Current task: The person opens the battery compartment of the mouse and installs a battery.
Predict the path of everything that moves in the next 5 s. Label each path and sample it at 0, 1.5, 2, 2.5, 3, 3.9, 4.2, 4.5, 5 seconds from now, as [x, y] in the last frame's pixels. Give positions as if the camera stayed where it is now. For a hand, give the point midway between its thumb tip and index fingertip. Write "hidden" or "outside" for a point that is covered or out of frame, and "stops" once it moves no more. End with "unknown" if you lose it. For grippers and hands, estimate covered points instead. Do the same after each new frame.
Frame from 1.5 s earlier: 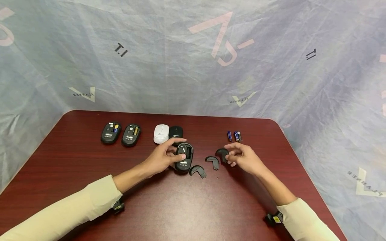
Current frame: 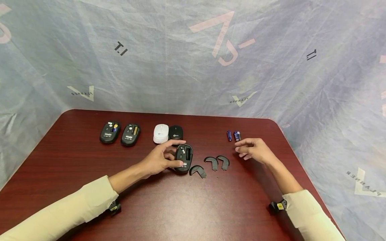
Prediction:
silver and black battery: [239, 135] [241, 136] [244, 136] [245, 136] [244, 138] [225, 145] [216, 145] [207, 146] [195, 144]
right hand: [237, 147] [241, 134] [244, 135] [245, 135] [245, 135] [226, 143] [217, 144] [207, 143] [196, 142]

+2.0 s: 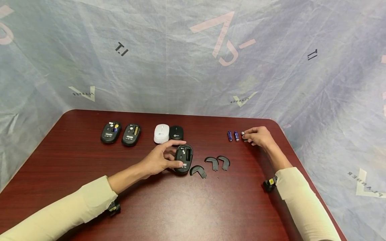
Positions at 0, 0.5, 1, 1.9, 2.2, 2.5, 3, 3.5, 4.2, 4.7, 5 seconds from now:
silver and black battery: [244, 137] [246, 136] [245, 138] [225, 145] [217, 145] [207, 146] [195, 144] [191, 148] [190, 151] stops
left hand: [184, 154] [184, 152] [183, 151] [185, 151] [185, 152] [186, 152] [186, 151] [186, 152] [186, 151] [187, 146] [187, 144]
right hand: [244, 135] [246, 135] [245, 136] [226, 143] [218, 144] [208, 144] [197, 142] [192, 146] [193, 144] [191, 145] [190, 145]

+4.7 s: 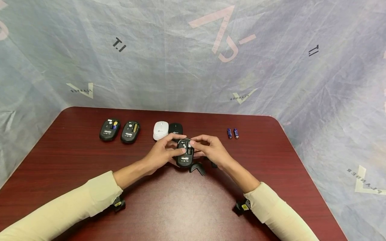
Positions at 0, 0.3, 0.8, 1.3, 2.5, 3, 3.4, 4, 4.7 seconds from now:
black wireless mouse: [185, 153] [183, 153] [181, 154] [179, 153] [152, 154] [137, 155] [124, 157] [105, 155] [102, 153]
silver and black battery: [189, 149] [188, 149] [186, 150] [183, 150] [157, 150] [142, 151] [129, 153] [111, 150] [108, 148]
left hand: [186, 144] [186, 141] [185, 143] [182, 142] [148, 148] [133, 150] [119, 150] [98, 147] [97, 145]
right hand: [191, 142] [189, 143] [186, 144] [183, 142] [161, 153] [146, 156] [130, 160] [112, 156] [111, 154]

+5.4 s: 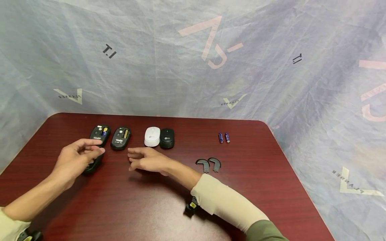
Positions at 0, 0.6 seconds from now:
left hand: [104, 146] [143, 149]
right hand: [127, 159] [156, 155]

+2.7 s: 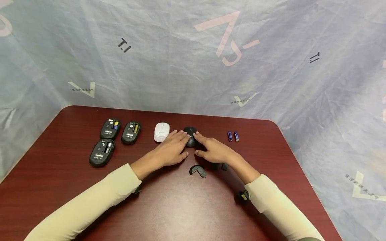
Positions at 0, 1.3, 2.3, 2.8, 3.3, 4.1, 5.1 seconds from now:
black wireless mouse: [190, 137] [192, 138] [191, 146] [190, 153] [188, 155] [186, 154] [183, 153]
black battery cover: hidden hidden [193, 139] [192, 143] [191, 145] [194, 138] [227, 150]
right hand: [195, 142] [195, 138] [195, 143] [193, 145] [191, 147] [195, 141] [232, 148]

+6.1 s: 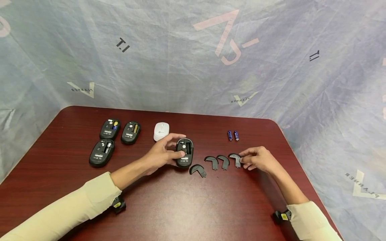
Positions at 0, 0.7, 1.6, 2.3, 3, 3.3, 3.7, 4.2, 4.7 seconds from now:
blue battery: [236, 136] [236, 136] [237, 136] [236, 135] [235, 133] [228, 135] [215, 139] [201, 139] [195, 142]
right hand: [240, 159] [244, 150] [237, 134] [237, 135] [235, 134] [229, 136] [217, 139] [202, 139] [196, 142]

